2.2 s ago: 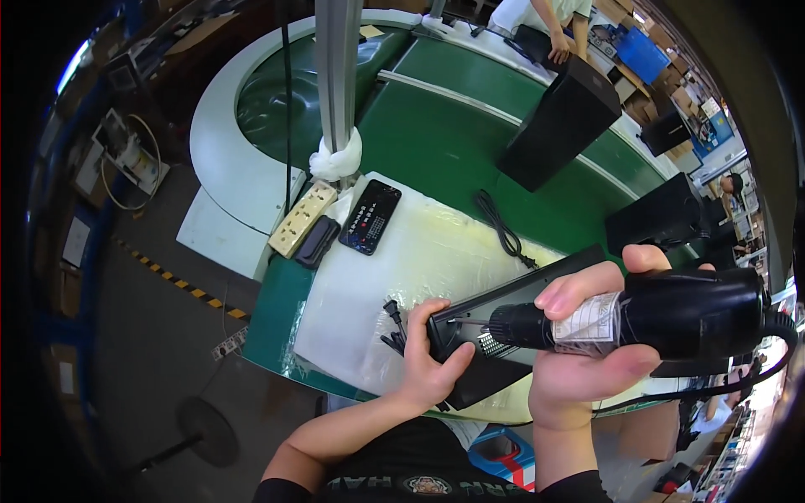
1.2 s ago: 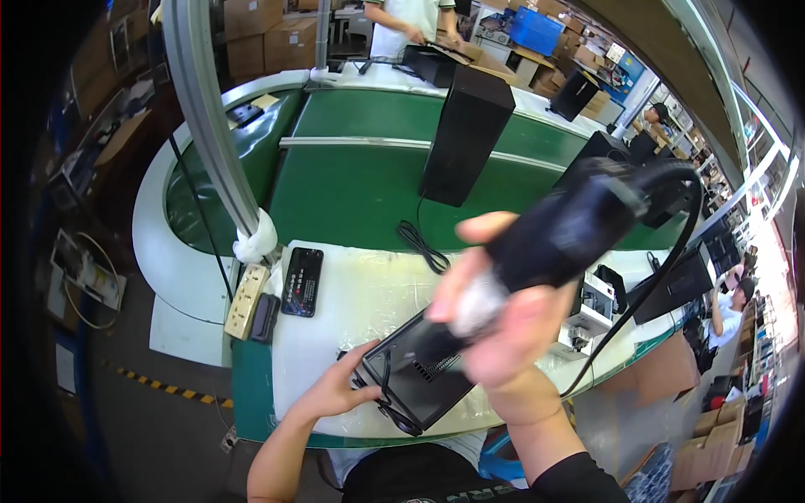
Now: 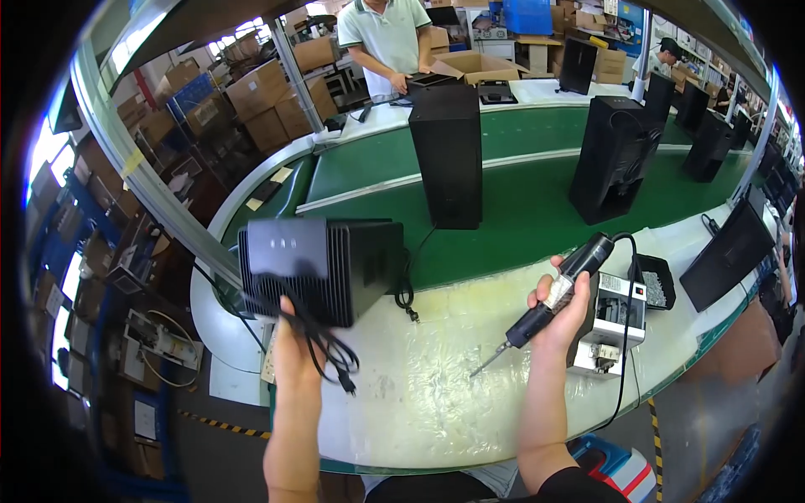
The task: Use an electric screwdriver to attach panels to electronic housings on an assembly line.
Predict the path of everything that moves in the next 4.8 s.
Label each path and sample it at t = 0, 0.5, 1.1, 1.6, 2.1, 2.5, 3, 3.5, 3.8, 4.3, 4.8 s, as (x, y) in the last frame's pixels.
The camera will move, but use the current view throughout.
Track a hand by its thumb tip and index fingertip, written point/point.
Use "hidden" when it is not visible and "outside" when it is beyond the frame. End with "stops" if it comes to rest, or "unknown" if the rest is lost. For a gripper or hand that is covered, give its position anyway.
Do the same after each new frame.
black electric screwdriver: (558, 293) (567, 286) (567, 284) (593, 287) (627, 301) (666, 349) (710, 378) (664, 349) (668, 393) (609, 414) (563, 373)
black electronic housing with cord: (321, 268) (344, 199) (364, 191) stops
black electronic housing with cord: (447, 156) (447, 156) (447, 156) (447, 156) (446, 185) (441, 257) (415, 401) (409, 437) (429, 450) (433, 448) (435, 451)
left hand: (281, 298)/(301, 292) (292, 173)/(310, 183) (323, 163)/(321, 165) (481, 134)/(463, 125) (452, 171)/(450, 171) (373, 282)/(390, 279) (299, 358)/(316, 354) (315, 380)/(323, 386) (472, 432)/(471, 386) (499, 421)/(500, 379) (498, 418)/(499, 380)
right hand: (590, 275)/(569, 260) (593, 267)/(580, 253) (590, 268)/(578, 255) (610, 279)/(603, 266) (643, 298)/(632, 278) (672, 367)/(691, 316) (703, 377)/(736, 369) (656, 346)/(696, 331) (685, 414)/(730, 341) (593, 461)/(631, 343) (527, 405)/(562, 323)

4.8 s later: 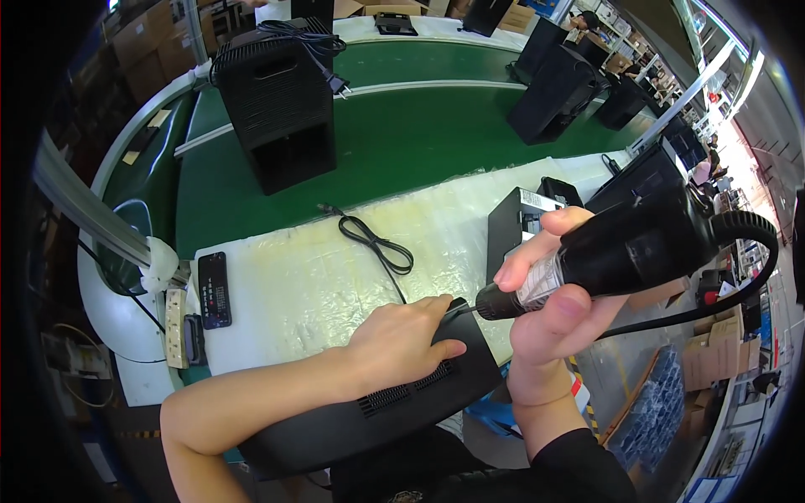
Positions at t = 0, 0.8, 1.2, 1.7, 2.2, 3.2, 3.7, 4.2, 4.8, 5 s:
black electric screwdriver: (591, 260) (605, 255) (667, 273) (436, 262) (346, 258) (625, 265) (613, 251) (682, 231) (693, 2) (675, 0)
black electronic housing with cord: (377, 400) (376, 375) (386, 341) (381, 357) (378, 360) (355, 353) (374, 328) (436, 299) (427, 296) (418, 297)
left hand: (459, 346)/(445, 304) (346, 372)/(317, 340) (367, 339)/(337, 299) (354, 353)/(331, 313) (354, 349)/(331, 314) (181, 375)/(213, 398) (398, 244)/(379, 186) (503, 234)/(471, 175) (488, 239)/(462, 188) (478, 237)/(454, 178)
right hand: (582, 296)/(559, 214) (607, 252)/(636, 243) (696, 275)/(684, 220) (434, 343)/(477, 127) (300, 341)/(340, 186) (629, 258)/(658, 255) (610, 247)/(633, 235) (707, 226)/(708, 198) unknown

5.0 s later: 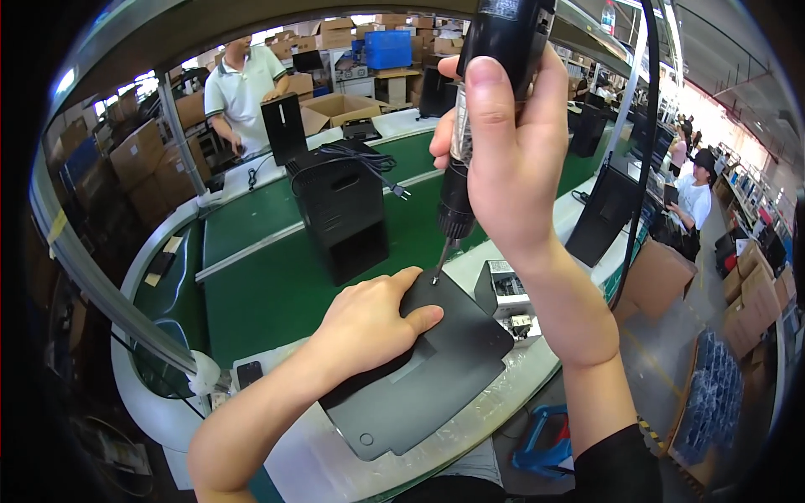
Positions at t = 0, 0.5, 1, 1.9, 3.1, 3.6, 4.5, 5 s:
black electric screwdriver: (481, 113) (447, 60) (652, 211) (609, 296) (385, 245) (348, 234) (575, 291) (528, 335)
black electronic housing with cord: (415, 367) (423, 366) (385, 364) (401, 360) (402, 374) (399, 365) stops
left hand: (435, 315)/(415, 278) (428, 312)/(410, 269) (263, 332)/(301, 331) (397, 301)/(395, 303) (398, 360)/(377, 333) (389, 362)/(370, 331) (344, 428)/(322, 407) (366, 423)/(338, 405)
right hand: (487, 64)/(489, 44) (413, 84)/(475, 25) (633, 218)/(664, 196) (610, 292)/(629, 270) (380, 252)/(402, 202) (329, 268)/(374, 202) (565, 293)/(598, 274) (572, 346)/(520, 278)

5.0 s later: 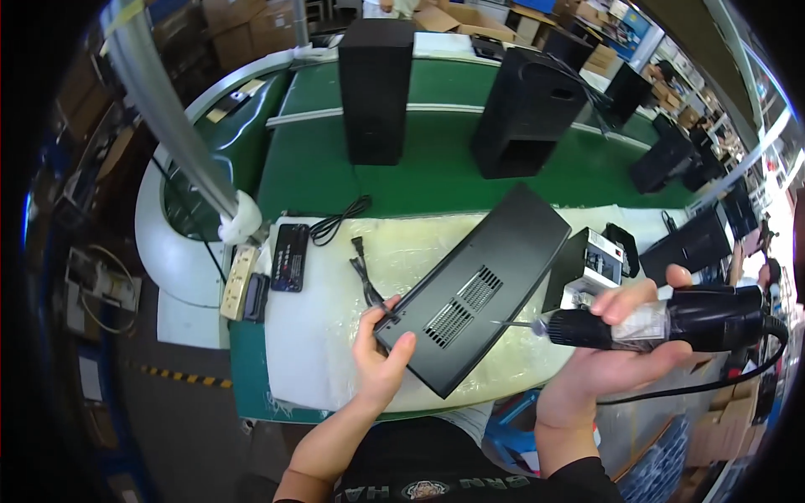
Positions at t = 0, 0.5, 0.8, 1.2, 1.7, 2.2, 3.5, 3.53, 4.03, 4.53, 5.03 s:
black electric screwdriver: (654, 322) (497, 265) (469, 263) (451, 250) (660, 315) (652, 337) (404, 272) (399, 267) (708, 281) (662, 337) (636, 284)
black electronic housing with cord: (475, 289) (463, 308) (463, 307) (453, 332) (478, 287) (475, 291) (496, 276) (498, 276) (465, 258) (525, 151) (520, 124)
left hand: (409, 337)/(386, 306) (422, 336)/(402, 309) (427, 337)/(404, 311) (422, 336)/(400, 307) (409, 346)/(374, 307) (415, 348)/(379, 311) (418, 358)/(388, 310) (414, 361)/(387, 311) (411, 343)/(404, 316) (486, 165)/(496, 183) (483, 85)/(482, 119)
right hand: (694, 351)/(662, 264) (477, 323)/(476, 214) (437, 321)/(444, 219) (453, 314)/(484, 187) (663, 311)/(689, 313) (671, 348)/(680, 308) (348, 328)/(369, 251) (347, 325)/(370, 243) (734, 300)/(716, 230) (686, 351)/(695, 312) (655, 294)/(647, 262)

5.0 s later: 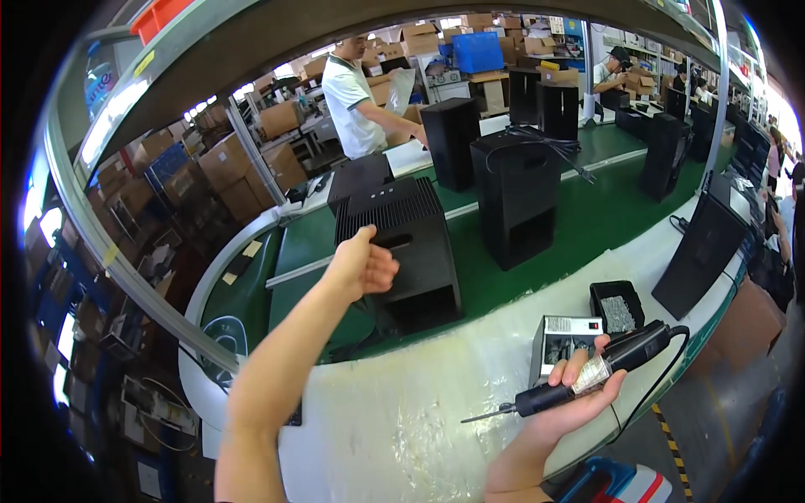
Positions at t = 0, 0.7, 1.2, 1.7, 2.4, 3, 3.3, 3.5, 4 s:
black electric screwdriver: (591, 372) (564, 331) (522, 321) (468, 341) (467, 310) (546, 305) (622, 406) (612, 387) (592, 403)
black electronic housing with cord: (402, 255) (437, 248) stops
black electronic housing with cord: (360, 176) (355, 173) (289, 190) (194, 332) (323, 453) (355, 473) (369, 470) (364, 468) (361, 472)
left hand: (371, 226)/(384, 257) (397, 172)/(394, 181) (251, 170)/(251, 186) (111, 315)/(130, 320) (214, 484)/(230, 476) (240, 444)/(253, 441) (267, 444)/(286, 452) (262, 433)/(280, 445) (413, 441)/(410, 397)
right hand: (626, 373)/(604, 339) (572, 335)/(567, 309) (524, 308)/(524, 295) (467, 320)/(473, 322) (468, 292)/(471, 296) (519, 296)/(552, 271) (614, 392)/(653, 369) (607, 390)/(638, 359) (589, 399)/(620, 368)

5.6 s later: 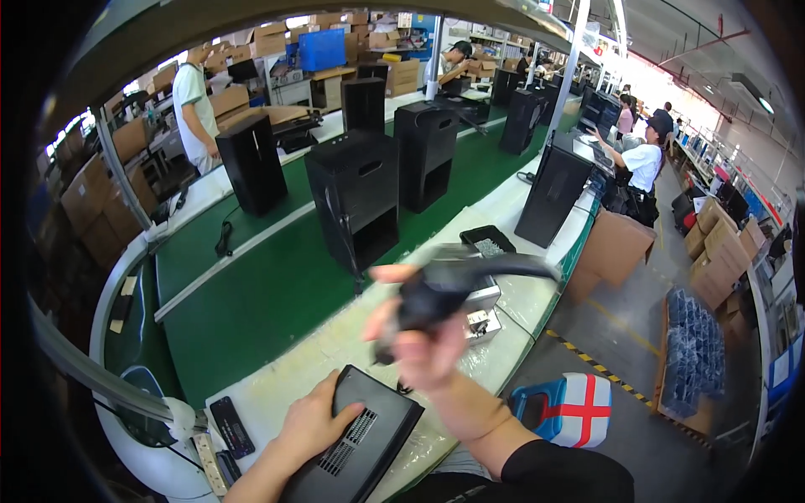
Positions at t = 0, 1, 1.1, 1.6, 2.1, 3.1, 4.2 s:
black electric screwdriver: (421, 308) (498, 375) (415, 405) (257, 449) (242, 445) (531, 288) (637, 346)
black electronic housing with cord: (355, 440) (344, 454) (338, 459) (338, 471) (332, 483) (319, 473) outside
left hand: (363, 416)/(336, 382) (334, 455)/(303, 433) (333, 461)/(303, 437) (335, 463)/(307, 439) (334, 461)/(304, 444) (163, 492)/outside (421, 453)/(389, 414)
right hand: (419, 347)/(426, 265) (550, 402)/(549, 286) (465, 453)/(461, 305) (251, 475)/(241, 390) (253, 494)/(232, 372) (525, 294)/(547, 268) (786, 347)/(711, 104)

